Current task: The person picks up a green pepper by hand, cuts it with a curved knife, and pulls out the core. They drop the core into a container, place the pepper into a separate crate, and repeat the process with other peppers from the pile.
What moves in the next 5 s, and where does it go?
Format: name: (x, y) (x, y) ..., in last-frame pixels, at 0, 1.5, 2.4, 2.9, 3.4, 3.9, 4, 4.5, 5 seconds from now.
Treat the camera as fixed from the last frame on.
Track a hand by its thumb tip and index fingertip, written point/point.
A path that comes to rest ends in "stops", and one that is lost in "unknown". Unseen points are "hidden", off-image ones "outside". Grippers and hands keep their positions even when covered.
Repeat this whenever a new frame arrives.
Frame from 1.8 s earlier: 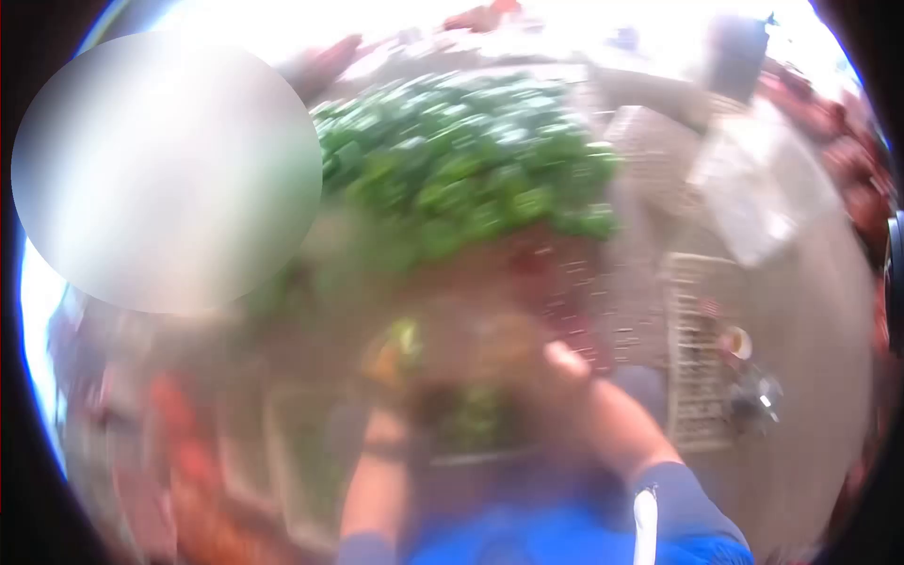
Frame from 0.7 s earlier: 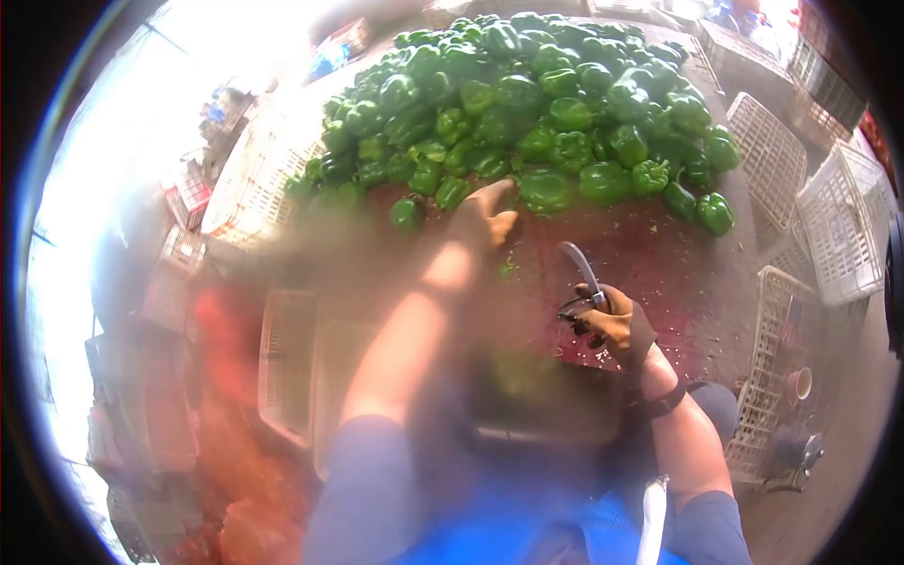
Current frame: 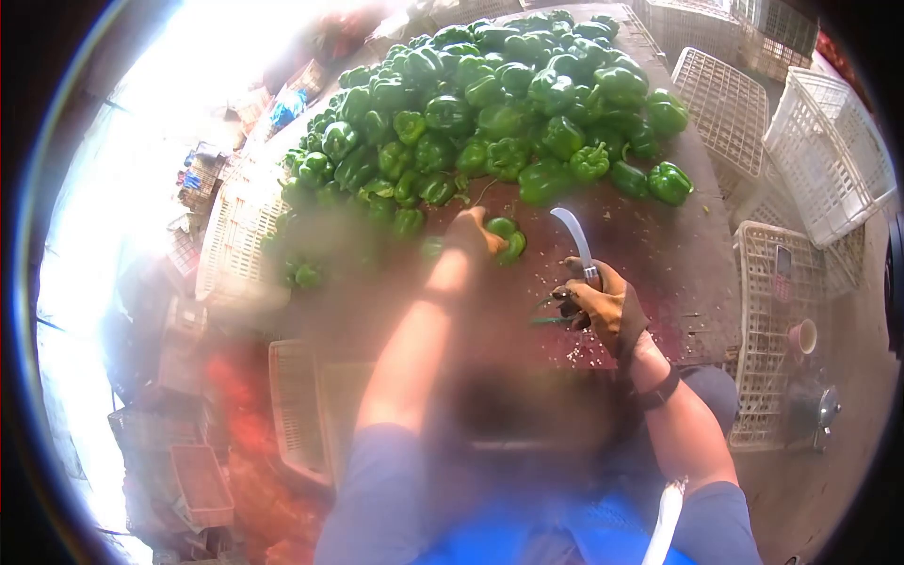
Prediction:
curved knife: (586, 258) (579, 267) (591, 262) (595, 253) (602, 263) (588, 268) (588, 267) (565, 276) (562, 282)
large green pepper: (504, 240) (542, 300) (548, 311) (571, 312) (556, 313) (539, 313) (537, 312) (533, 316) (523, 314)
left hand: (504, 241)/(485, 221) (544, 307)/(550, 293) (539, 329)/(545, 297) (568, 333)/(559, 295) (556, 333)/(549, 301) (543, 333)/(544, 313) (534, 336)/(542, 319) (544, 331)/(546, 309) (530, 319)/(532, 298)
right hand: (573, 282)/(572, 264) (553, 310)/(557, 289) (574, 303)/(570, 293) (564, 301)/(568, 275) (571, 322)/(568, 273) (559, 323)/(557, 273) (559, 328)/(557, 280) (547, 334)/(540, 284) (540, 339)/(539, 296)

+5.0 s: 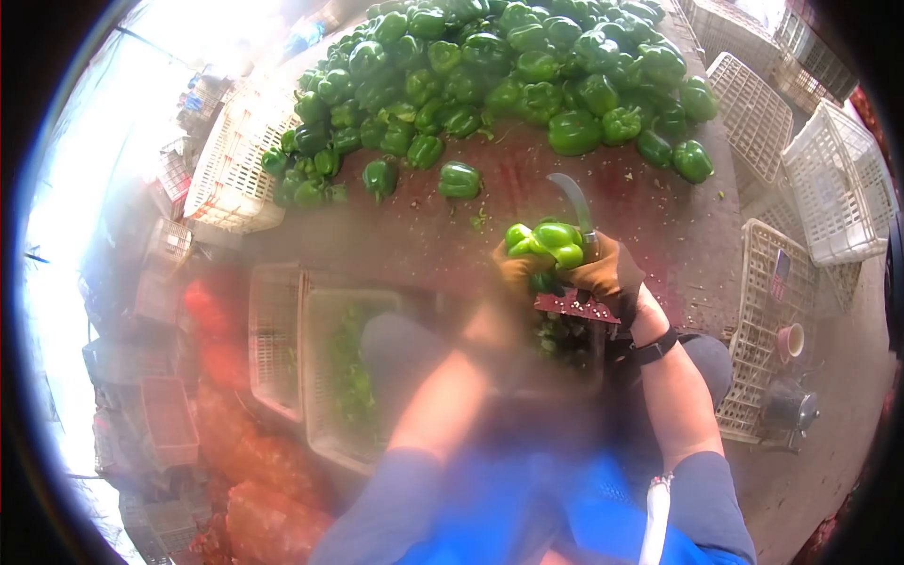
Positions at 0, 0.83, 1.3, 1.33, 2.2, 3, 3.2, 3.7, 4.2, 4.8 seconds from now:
curved knife: (585, 223) (593, 211) (600, 210) (600, 210) (571, 200) (527, 258) (530, 265) (586, 225) (660, 196) (628, 207)
large green pepper: (545, 246) (554, 235) (542, 214) (541, 214) (539, 215) (241, 297) (260, 318) hidden hidden hidden
pale pepper core: hidden hidden (564, 258) (564, 258) hidden (531, 310) (534, 315) (545, 263) hidden hidden
left hand: (551, 252)/(554, 233) (562, 238)/(556, 227) (547, 224)/(556, 209) (551, 226)/(558, 210) (545, 231)/(530, 217) (234, 307)/(238, 297) (257, 327)/(271, 322) (494, 226)/(491, 203) (559, 340)/(574, 305) (492, 189)/(478, 172)
right hand: (557, 275)/(558, 234) (562, 252)/(564, 238) (576, 245)/(569, 228) (575, 245)/(569, 229) (549, 246)/(546, 233) (529, 301)/(516, 282) (533, 308)/(522, 294) (569, 258)/(563, 246) (633, 223)/(624, 209) (606, 234)/(601, 222)

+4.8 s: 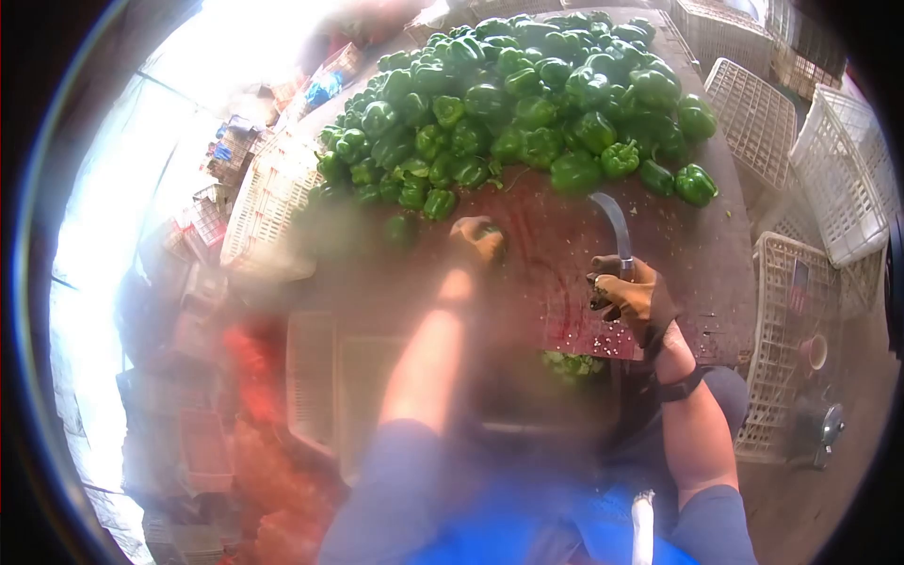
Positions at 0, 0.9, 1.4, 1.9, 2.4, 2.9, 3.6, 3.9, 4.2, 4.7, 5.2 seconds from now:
curved knife: (623, 247) (553, 282) (562, 298) (591, 271) (616, 250) (598, 263) (585, 282) (586, 266) (548, 302) (530, 336) (536, 302)
green pepper: (486, 234) (530, 276) (529, 274) (565, 285) (573, 290) (563, 297) (557, 322) (549, 315) (474, 317) hidden hidden
left hand: (501, 239)/(488, 223) (545, 287)/(519, 258) (535, 270)/(511, 252) (555, 285)/(552, 264) (559, 291)/(563, 265) (570, 314)/(556, 261) (544, 315)/(562, 290) (538, 307)/(551, 286) (458, 308)/(471, 289) (275, 375)/(290, 363) (402, 233)/(377, 220)
right hand: (602, 277)/(599, 264) (549, 300)/(557, 292) (558, 322)/(567, 323) (559, 304)/(572, 286) (587, 286)/(589, 279) (572, 294)/(577, 282) (566, 315)/(564, 295) (568, 303)/(570, 280) (544, 334)/(540, 318) (536, 362)/(537, 350) (532, 327)/(538, 319)

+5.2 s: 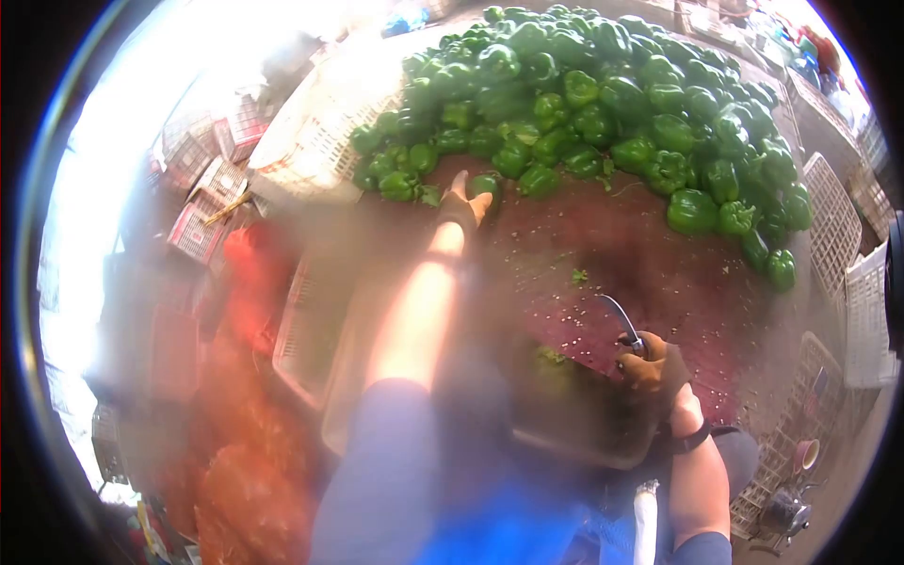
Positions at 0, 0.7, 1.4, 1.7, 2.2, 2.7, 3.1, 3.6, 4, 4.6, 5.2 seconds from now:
curved knife: (630, 331) (663, 306) (656, 348) (688, 329) (721, 330) (719, 324) (710, 320) (707, 317) (699, 331) (683, 313) (639, 357)
dark green pepper: (483, 189) (607, 287) (625, 298) (653, 320) (673, 345) (673, 348) (674, 331) (670, 348) (655, 364) (632, 345) hidden
left hand: (488, 197)/(460, 172) (612, 303)/(603, 263) (630, 306)/(614, 285) (644, 325)/(640, 294) (680, 336)/(687, 323) (664, 334)/(680, 327) (686, 366)/(676, 310) (692, 363)/(686, 320) (665, 344)/(675, 333) (624, 320)/(629, 304) (367, 320)/(364, 317)
right hand: (621, 356)/(623, 347) (661, 325)/(651, 317) (652, 364)/(640, 368) (667, 353)/(671, 334) (692, 358)/(691, 343) (696, 353)/(691, 346) (685, 343)/(686, 330) (681, 349)/(691, 311) (669, 368)/(682, 320) (658, 352)/(665, 320) (637, 382)/(630, 366)

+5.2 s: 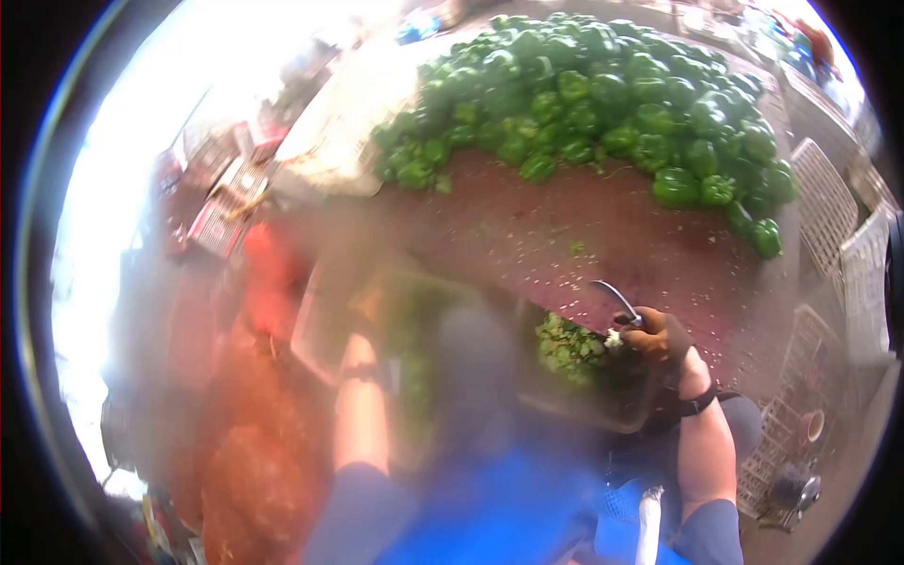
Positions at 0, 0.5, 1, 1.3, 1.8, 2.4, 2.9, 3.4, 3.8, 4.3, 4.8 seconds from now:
curved knife: (629, 309) (676, 271) (691, 275) (691, 267) (708, 259) (701, 255) (675, 248) (694, 258) (687, 266) (696, 277) (684, 296)
light green pepper: hidden hidden hidden hidden hidden (470, 197) (462, 196) (522, 222) (603, 260) (673, 290) (664, 287)
pale pepper core: (614, 340) (650, 292) (666, 289) (669, 281) (676, 283) (668, 284) (655, 273) (673, 283) (682, 281) (693, 279) (704, 277)
left hand: (384, 289)/(381, 287) (605, 131)/(582, 87) (617, 79)/(587, 73) (604, 121)/(578, 111) (609, 180)/(617, 151) (474, 210)/(456, 186) (469, 211)/(452, 177) (492, 212)/(487, 199) (609, 282)/(613, 262) (686, 325)/(672, 269) (682, 306)/(658, 268)
right hand: (627, 331)/(621, 320) (667, 291)/(665, 279) (679, 292)/(680, 280) (680, 286)/(680, 273) (695, 276)/(691, 266) (686, 275)/(681, 263) (667, 271)/(666, 262) (686, 285)/(678, 277) (679, 285)/(671, 283) (682, 285)/(675, 283) (679, 311)/(676, 305)

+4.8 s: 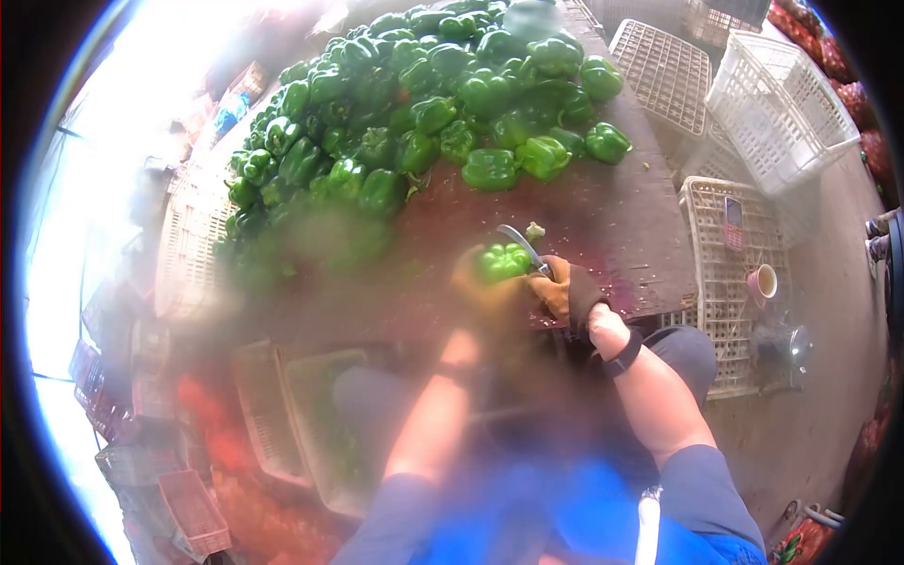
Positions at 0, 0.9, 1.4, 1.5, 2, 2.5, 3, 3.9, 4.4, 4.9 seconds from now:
curved knife: (534, 257) (539, 249) (541, 252) (540, 252) (541, 253) (546, 243) (562, 224) (540, 238) (530, 239) (506, 245)
light green pepper: (503, 264) (516, 269) (515, 289) (514, 292) (516, 301) (512, 286) (522, 264) (517, 296) (488, 310) (456, 303)
pale pepper core: hidden hidden hidden hidden hidden hidden hidden hidden (522, 285) (496, 284)
left hand: (528, 273)/(489, 247) (510, 286)/(503, 251) (511, 292)/(520, 265) (508, 292)/(522, 265) (496, 297)/(521, 273) (489, 295)/(503, 262) (545, 299)/(492, 248) (518, 287)/(512, 253) (479, 295)/(502, 282) (454, 294)/(444, 279)
right hand: (533, 276)/(532, 268) (512, 292)/(516, 251) (516, 301)/(509, 265) (518, 301)/(508, 268) (522, 300)/(511, 275) (529, 276)/(520, 255) (524, 251)/(538, 229) (517, 285)/(516, 251) (515, 305)/(501, 262) (495, 299)/(483, 264)

